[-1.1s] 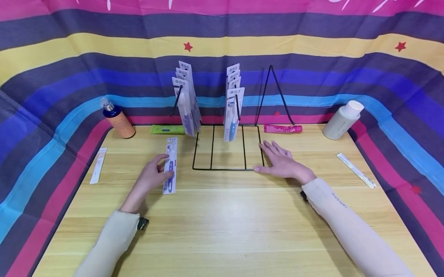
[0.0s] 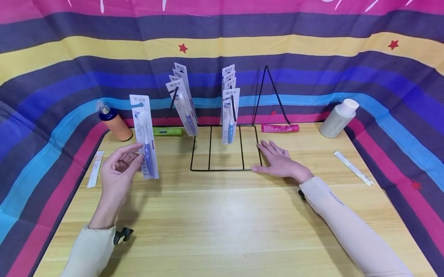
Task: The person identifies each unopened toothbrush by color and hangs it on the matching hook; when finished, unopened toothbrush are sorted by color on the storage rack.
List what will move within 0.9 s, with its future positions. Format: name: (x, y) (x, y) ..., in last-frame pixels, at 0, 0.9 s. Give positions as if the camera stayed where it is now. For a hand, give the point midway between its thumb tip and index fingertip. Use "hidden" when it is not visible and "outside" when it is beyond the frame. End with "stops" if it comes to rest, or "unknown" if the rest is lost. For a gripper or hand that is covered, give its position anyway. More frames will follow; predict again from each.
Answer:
packaged purple toothbrush: (144, 138) (169, 142)
left hand: (137, 151) (162, 161)

